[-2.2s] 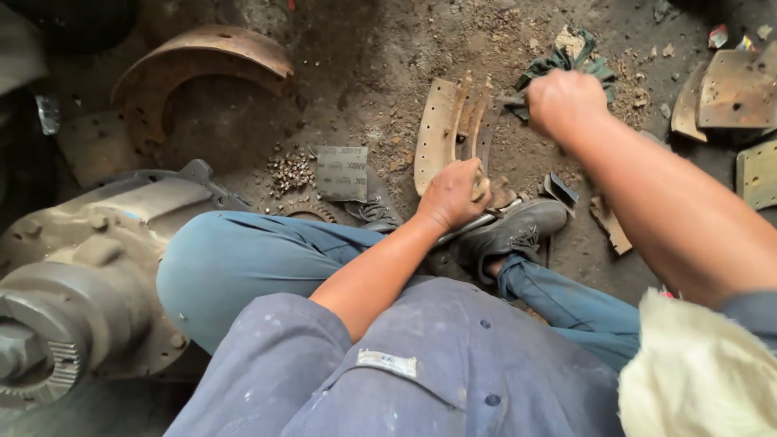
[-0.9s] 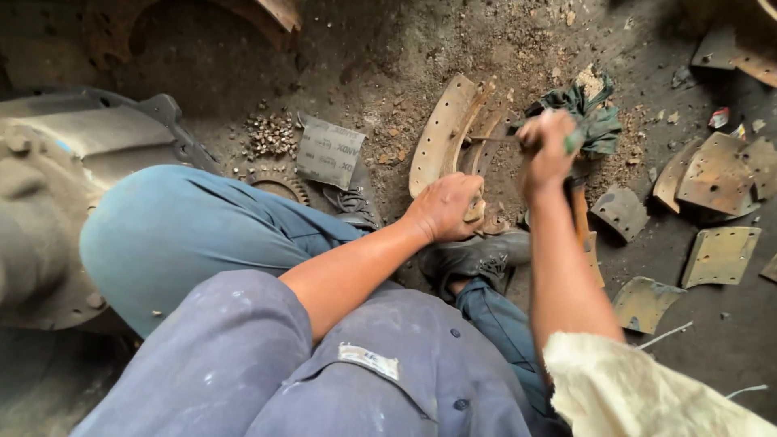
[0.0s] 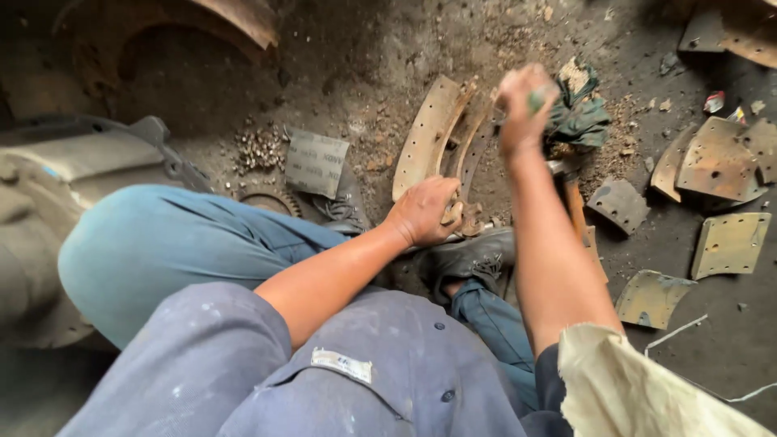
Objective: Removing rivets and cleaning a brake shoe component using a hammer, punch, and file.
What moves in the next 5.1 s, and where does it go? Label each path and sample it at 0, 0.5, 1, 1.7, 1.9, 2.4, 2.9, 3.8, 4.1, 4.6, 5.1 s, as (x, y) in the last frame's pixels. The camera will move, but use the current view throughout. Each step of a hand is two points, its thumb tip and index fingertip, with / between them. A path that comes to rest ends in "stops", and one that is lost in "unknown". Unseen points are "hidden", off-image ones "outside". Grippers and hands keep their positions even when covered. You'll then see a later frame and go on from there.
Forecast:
tan metal brake shoe: (444, 143) (442, 143) (443, 141) (461, 148) (463, 154) (468, 161) (469, 155) (475, 159) (474, 168) (483, 169) (488, 172)
green-handled screwdriver: (520, 104) (495, 142) (504, 167) (526, 185) (533, 160) (507, 146) (503, 159) (541, 276) (522, 278) (501, 276) (539, 261)
left hand: (459, 212)/(456, 187) (456, 212)/(454, 192) (452, 215)/(451, 195) (445, 217)/(447, 198) (439, 219)/(442, 195) (442, 223)/(456, 178) (445, 225)/(454, 169) (448, 225)/(462, 198) (446, 222)/(462, 200) (454, 217)/(467, 200) (472, 196)/(462, 186)
right hand: (519, 87)/(527, 95) (499, 122)/(502, 140) (496, 138)/(502, 160) (532, 153)/(529, 177) (532, 131)/(524, 155) (513, 126)/(507, 152) (504, 143)/(500, 167) (538, 250)/(527, 263) (532, 260)/(521, 271) (500, 265)/(499, 278) (554, 253)/(540, 255)

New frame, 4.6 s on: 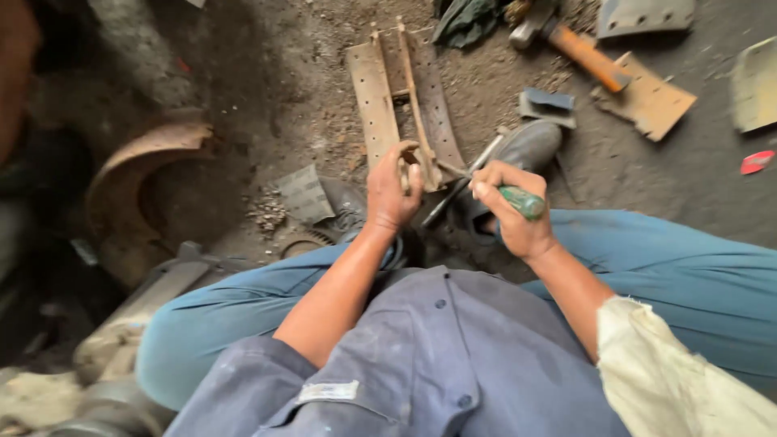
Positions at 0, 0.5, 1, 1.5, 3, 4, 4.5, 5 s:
tan metal brake shoe: (403, 107) (409, 105) (392, 108) (375, 99) (291, 95) (309, 80) (284, 81) (287, 90)
green-handled screwdriver: (488, 186) (527, 141) (466, 129) (460, 118) (439, 168) (355, 150) stops
dark green rag with beige patch: (469, 19) (469, 19) (469, 19) (469, 19) (469, 19) (469, 19) outside (372, 28)
left hand: (415, 166)/(413, 144) (412, 137)/(402, 135) outside/(360, 36) (326, 43)/(345, 66) (241, 115)/(282, 95) (259, 90)/(305, 119) (246, 89)/(284, 82) (229, 102)/(279, 103)
right hand: (473, 180)/(484, 191) (523, 124)/(517, 135) (438, 116)/(453, 116) (428, 97)/(442, 92) (402, 181)/(416, 153) outside (302, 79)/(284, 17) (382, 42)/(372, 26)

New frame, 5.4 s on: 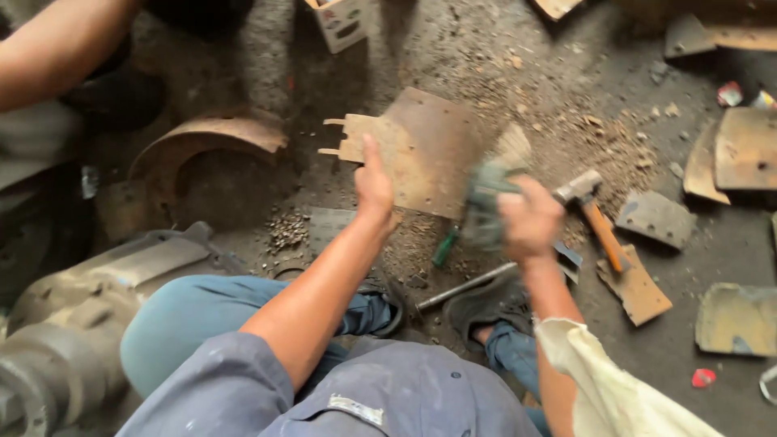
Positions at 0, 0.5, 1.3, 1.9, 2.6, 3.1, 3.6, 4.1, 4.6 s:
tan metal brake shoe: (415, 152) (414, 156) (409, 146) (446, 147) (579, 26) stops
rusty metal brake shoe: (200, 140) (200, 140) (200, 140) (200, 140) (200, 140) (200, 140) (200, 140) (251, 137) (443, 115)
dark green rag with beige patch: (495, 194) (495, 225) (479, 162) (469, 247) (573, 180) (601, 137) (620, 294) (617, 297) (618, 276)
left hand: (370, 137)/(398, 158) (348, 144)/(373, 145) (360, 130)/(383, 132) (410, 126)/(421, 130) outside (433, 94)/(435, 110) (247, 119)/(263, 117) (236, 115)/(252, 98) (417, 123)/(427, 103)
right hand: (496, 201)/(502, 184) (510, 209)/(515, 209) (482, 169)/(488, 148) (474, 227)/(485, 212) (609, 131)/(616, 122) (620, 113)/(635, 99) (639, 303)/(652, 285) (649, 310)/(665, 287) (653, 277)/(668, 260)

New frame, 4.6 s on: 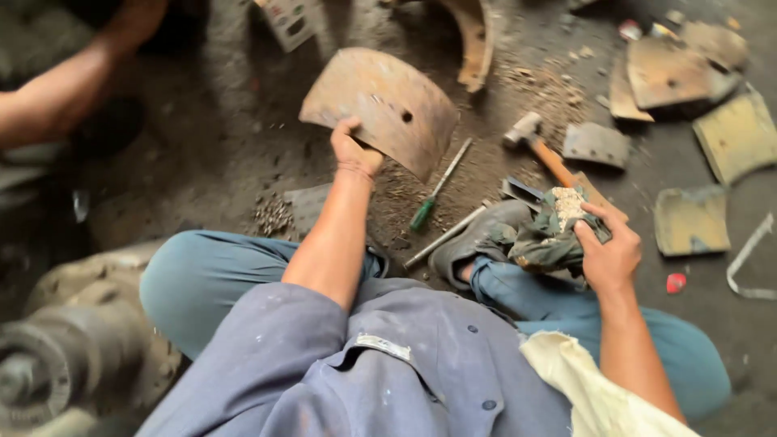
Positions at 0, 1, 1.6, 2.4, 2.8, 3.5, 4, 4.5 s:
rusty metal brake shoe: (379, 109) (468, 151) (423, 142) (430, 116) (416, 111) (397, 105) (372, 123) (369, 131)
dark green rag with beige patch: (556, 233) (547, 237) (613, 228) stops
hammer with orange wooden handle: (546, 155) (546, 155) (546, 155) (558, 175) (571, 155) (527, 135) (453, 145) (483, 124)
left hand: (357, 121)/(366, 104) (382, 151)/(383, 148) (360, 143)/(326, 134) (435, 136)/(402, 132) (433, 84)/(404, 98) (398, 102)/(380, 65) (394, 108)/(375, 74) (393, 111)/(377, 78)
right hand: (582, 225)/(591, 207) (552, 232)/(566, 222) (523, 234)/(537, 213) (549, 201)/(570, 185) (580, 155)/(553, 174) (510, 163)/(489, 173) (480, 138)/(474, 157) (491, 142)/(479, 163)

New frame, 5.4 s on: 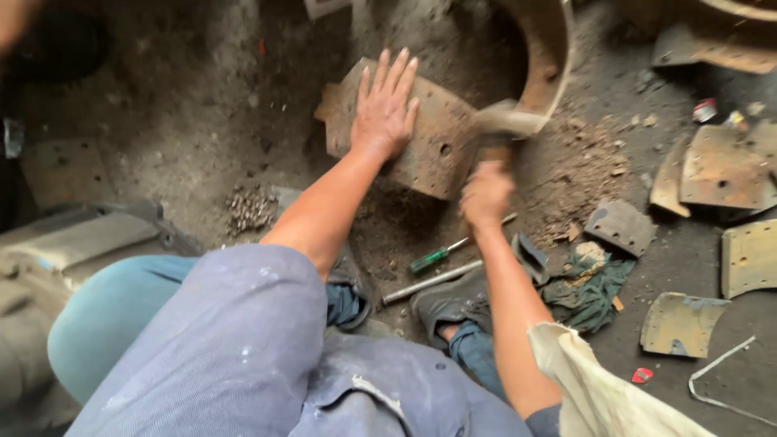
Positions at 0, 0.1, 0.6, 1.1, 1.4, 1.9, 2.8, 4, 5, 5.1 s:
rusty metal brake shoe: (404, 127) (403, 124) (409, 120) (408, 120) (407, 121) (409, 124) (405, 127) (418, 132) (434, 153) (436, 154)
hammer with orange wooden handle: (495, 155) (498, 159) (509, 200) (482, 184) (477, 199) (507, 218) (506, 207) (493, 179) (448, 174) (449, 186)
left hand: (417, 99)/(414, 56) (415, 99)/(411, 57) (417, 93)/(413, 52) (416, 95)/(417, 54) (415, 97)/(414, 58) (417, 96)/(415, 54) (413, 100)/(412, 59) (354, 126)/(347, 141) (405, 168)/(407, 180) (407, 167)/(407, 178)
right hand: (497, 154)/(476, 177) (501, 157)/(480, 178) (489, 206)/(474, 215) (485, 193)/(468, 213) (484, 200)/(466, 219) (508, 211)/(481, 220) (496, 205)/(483, 218) (492, 186)/(480, 203) (455, 178)/(452, 195) (449, 190)/(451, 194)

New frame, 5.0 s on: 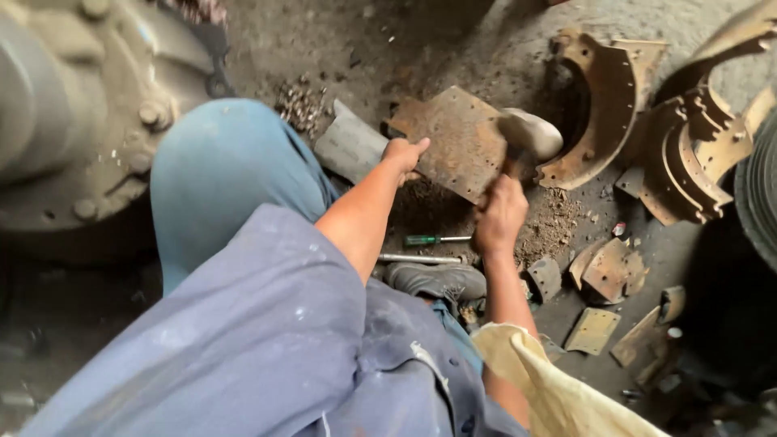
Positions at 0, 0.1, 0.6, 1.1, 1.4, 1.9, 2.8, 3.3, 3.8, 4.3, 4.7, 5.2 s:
hammer with orange wooden handle: (515, 168) (510, 179) (524, 168) (512, 181) (524, 177) (495, 186) (465, 185) (448, 126) (446, 133) (451, 143) (434, 139) (526, 161)
right hand: (505, 175)/(486, 188) (495, 182)/(484, 187) (520, 174)/(501, 191) (510, 182)/(497, 203) (506, 181)/(498, 193) (488, 196)/(484, 213) (465, 195)/(469, 205) (446, 137)/(457, 143) (450, 142)/(461, 156) (449, 152)/(456, 163) (438, 153)/(451, 164) (513, 168)/(497, 180)

